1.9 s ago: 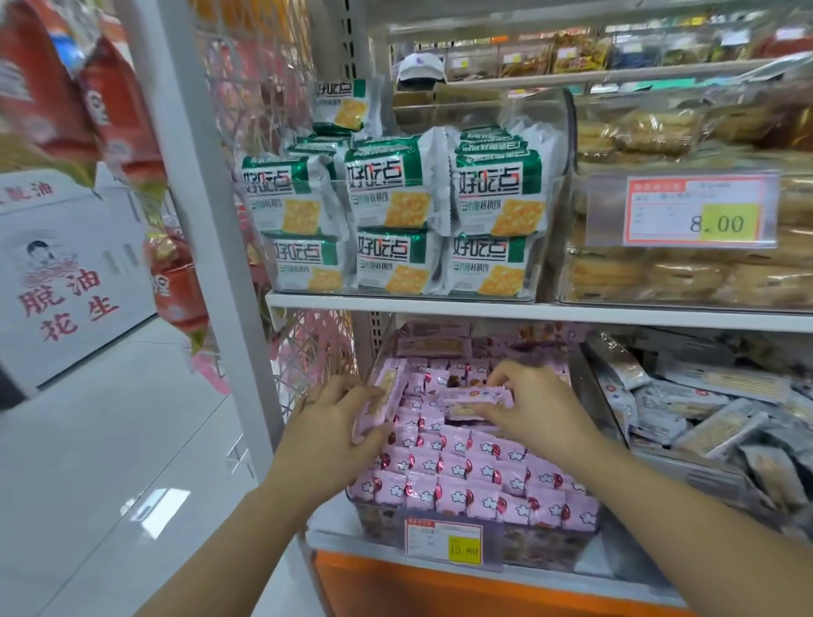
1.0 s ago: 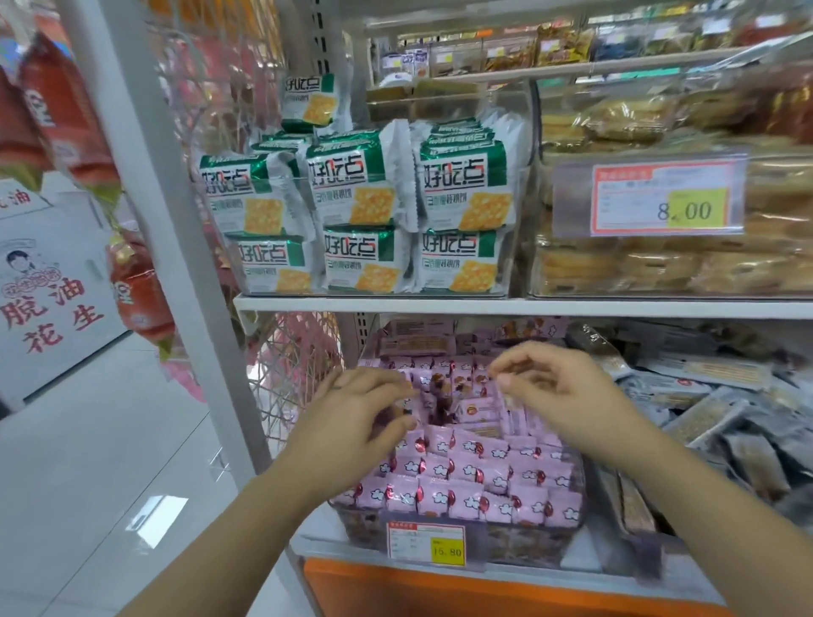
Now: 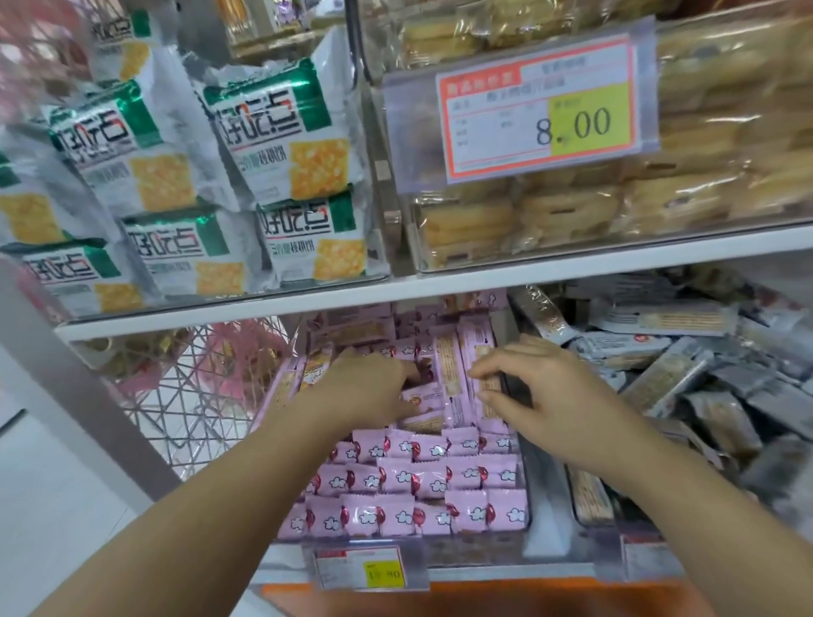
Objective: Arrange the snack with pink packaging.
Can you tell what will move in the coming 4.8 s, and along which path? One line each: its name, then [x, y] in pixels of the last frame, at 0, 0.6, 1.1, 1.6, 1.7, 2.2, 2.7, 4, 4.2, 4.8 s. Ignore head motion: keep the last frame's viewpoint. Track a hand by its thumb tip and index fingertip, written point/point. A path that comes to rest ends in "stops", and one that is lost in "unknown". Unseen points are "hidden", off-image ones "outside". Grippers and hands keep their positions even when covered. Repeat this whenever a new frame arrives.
pink snack packet: [419, 398] [333, 356] hidden hidden hidden hidden hidden hidden hidden hidden
pink snack packet: [448, 375] [448, 375] [448, 375] [440, 385] [440, 381] [379, 341] [308, 367] hidden hidden hidden
pink snack packet: hidden hidden hidden hidden hidden hidden hidden [404, 377] [338, 449] [322, 457]
left hand: [425, 402]/[420, 371] [320, 364]/[313, 353] [311, 320]/[311, 316] [433, 373]/[426, 334] [450, 379]/[434, 333] [388, 355]/[382, 311] [317, 350]/[298, 333] [396, 400]/[406, 349] [322, 467]/[350, 421] [332, 474]/[344, 423]
right hand: [477, 386]/[458, 369] [478, 394]/[461, 374] [478, 390]/[462, 371] [479, 385]/[462, 366] [479, 386]/[462, 368] [482, 387]/[465, 370] [480, 394]/[464, 376] [489, 384]/[472, 368] [483, 392]/[466, 374] [489, 397]/[472, 381]

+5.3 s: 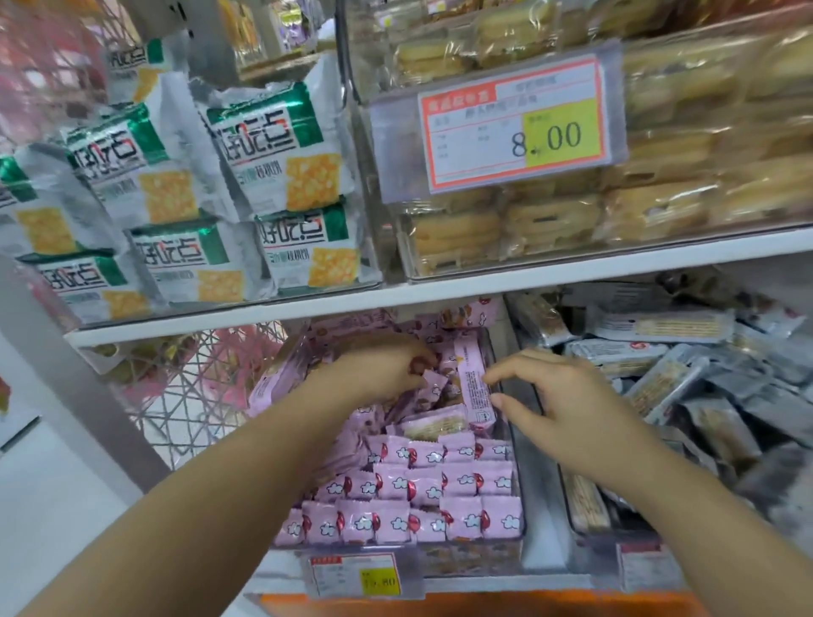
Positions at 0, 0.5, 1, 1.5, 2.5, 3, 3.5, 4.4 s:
pink snack packet: [473, 378] [473, 378] [472, 382] [471, 382] [464, 402] [473, 378] [463, 331] hidden
pink snack packet: hidden hidden hidden hidden [451, 376] [546, 343] [551, 337] [499, 373]
left hand: [426, 375]/[436, 357] [426, 380]/[418, 377] [377, 369]/[381, 383] [420, 353]/[413, 355] [435, 370]/[432, 337] [490, 389]/[458, 356] [475, 334]/[475, 333] [451, 382]/[460, 351]
right hand: [491, 395]/[475, 378] [485, 393]/[469, 376] [483, 396]/[470, 384] [487, 395]/[471, 383] [483, 391]/[471, 336] [550, 359]/[547, 316] [554, 351]/[561, 312] [513, 375]/[503, 326]

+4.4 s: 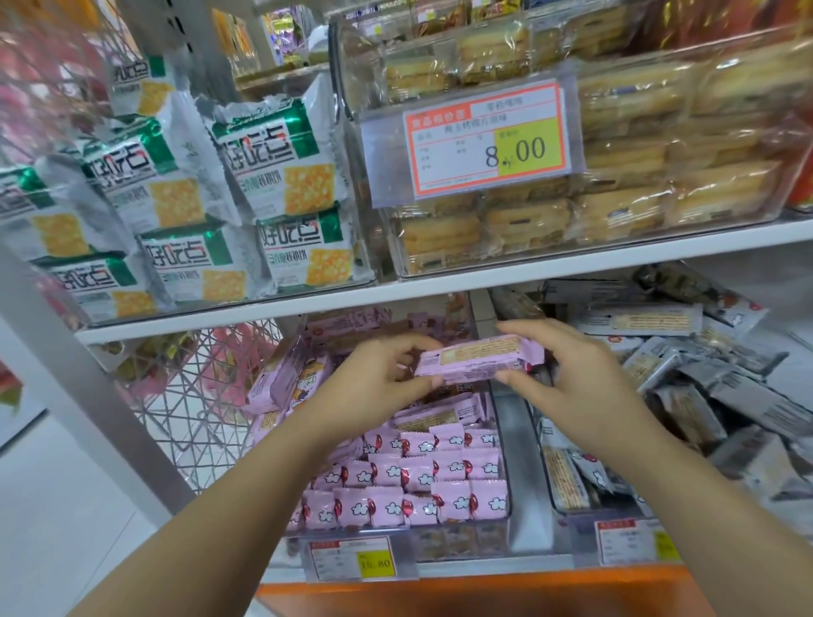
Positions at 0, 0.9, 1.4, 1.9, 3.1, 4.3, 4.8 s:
pink snack packet: [479, 359] [417, 321] stops
pink snack packet: [441, 410] [441, 410] [449, 409] [446, 369] [531, 334] [559, 336] [537, 339]
pink snack packet: hidden hidden hidden [434, 411] [438, 410] [535, 324] [521, 326]
left hand: [440, 375]/[449, 346] [409, 331]/[405, 321] [440, 422]/[442, 395] [441, 390]/[458, 354] [445, 415]/[451, 389] [440, 405]/[451, 386] [432, 419]/[459, 398]
right hand: [498, 367]/[489, 321] [510, 372]/[502, 338] [507, 375]/[499, 340] [464, 395]/[455, 328] [539, 329]/[552, 295] [562, 325]/[568, 299] [544, 337]/[553, 308]

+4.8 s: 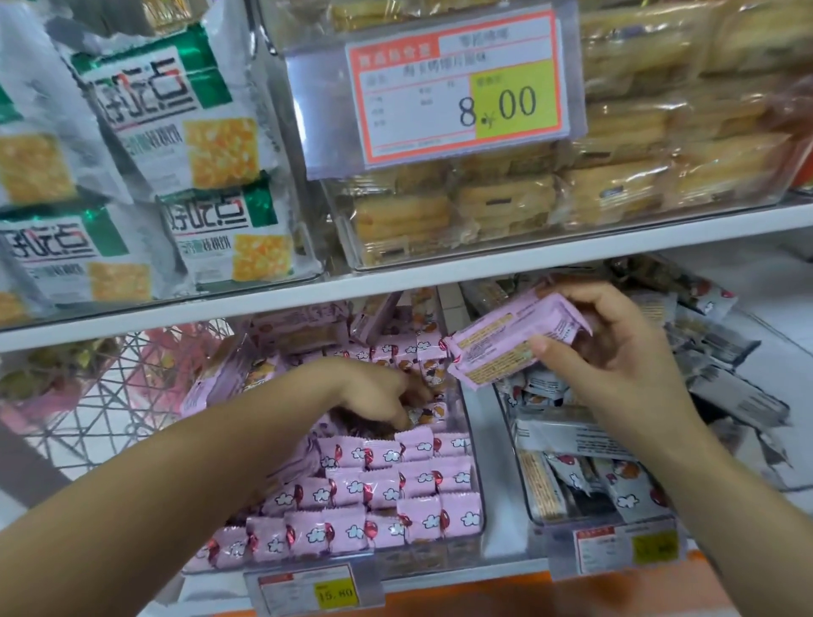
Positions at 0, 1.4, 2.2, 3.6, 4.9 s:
pink snack packet: [521, 345] [517, 340] [518, 342] [472, 416] [347, 532]
pink snack packet: [498, 324] [493, 328] [491, 325] [466, 338] [396, 436]
pink snack packet: hidden [389, 428] [400, 422] [320, 395] [232, 441]
pink snack packet: hidden hidden hidden [311, 361] [196, 398]
left hand: [399, 420]/[428, 394] [454, 428]/[431, 409] [412, 425]/[431, 396] [322, 424]/[347, 326] [247, 478]/[206, 400]
right hand: [523, 336]/[533, 303] [524, 345]/[526, 303] [525, 349]/[523, 303] [470, 405]/[479, 353] [418, 515]/[417, 473]

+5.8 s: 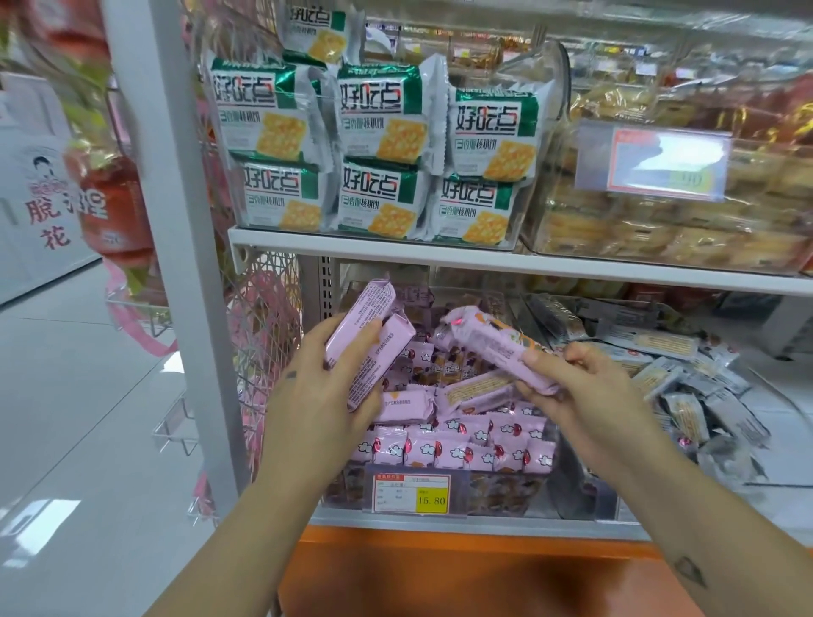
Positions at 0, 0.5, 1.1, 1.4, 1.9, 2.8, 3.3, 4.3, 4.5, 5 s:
pink snack packet: [502, 347] [464, 337] [434, 337] [422, 369] hidden hidden hidden hidden hidden hidden
pink snack packet: [476, 394] [476, 394] [476, 394] [476, 394] [475, 389] [478, 348] [472, 349] [448, 335] [438, 337] [422, 362]
pink snack packet: [360, 322] [354, 318] [346, 312] [345, 311] [345, 313] [346, 313] [350, 313] stops
left hand: [377, 391]/[377, 318] [371, 388]/[369, 314] [371, 379]/[354, 314] [368, 378]/[352, 316] [368, 380]/[351, 317] [369, 380]/[352, 316] [371, 381]/[356, 314] stops
right hand: [523, 359]/[546, 359] [452, 324]/[448, 324] [425, 348]/[433, 337] [423, 362]/[418, 358] [469, 408]/[450, 380] [486, 367]/[475, 343] [461, 355]/[454, 334] [438, 322]/[433, 292] [429, 332]/[423, 305] [414, 375]/[413, 357]

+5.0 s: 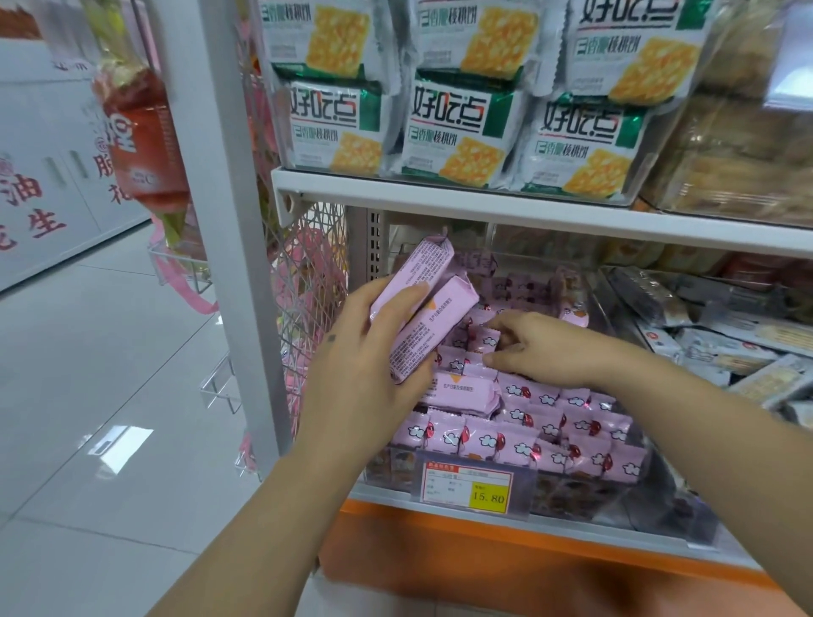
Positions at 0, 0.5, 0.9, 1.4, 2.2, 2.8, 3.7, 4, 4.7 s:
pink snack packet: [433, 327] [433, 325] [433, 326] [428, 324] [434, 325] [591, 354] [725, 389] [737, 337] [596, 365]
pink snack packet: [412, 279] [411, 277] [412, 277] [406, 276] [415, 272] [564, 291] [542, 343] [548, 360] [545, 383]
left hand: [429, 356]/[421, 282] [429, 355]/[419, 282] [430, 355]/[420, 281] [427, 353]/[416, 282] [434, 347]/[422, 273] [564, 365]/[577, 287] [547, 386]/[537, 311] [552, 402]/[540, 325] [594, 391]/[568, 331]
right hand: [472, 354]/[471, 333] [514, 334]/[508, 296] [502, 354]/[504, 329] [490, 329]/[491, 295] [435, 299]/[446, 272] [621, 323]/[588, 290] [746, 364]/[768, 328] [738, 358]/[791, 340] [582, 393]/[612, 371]

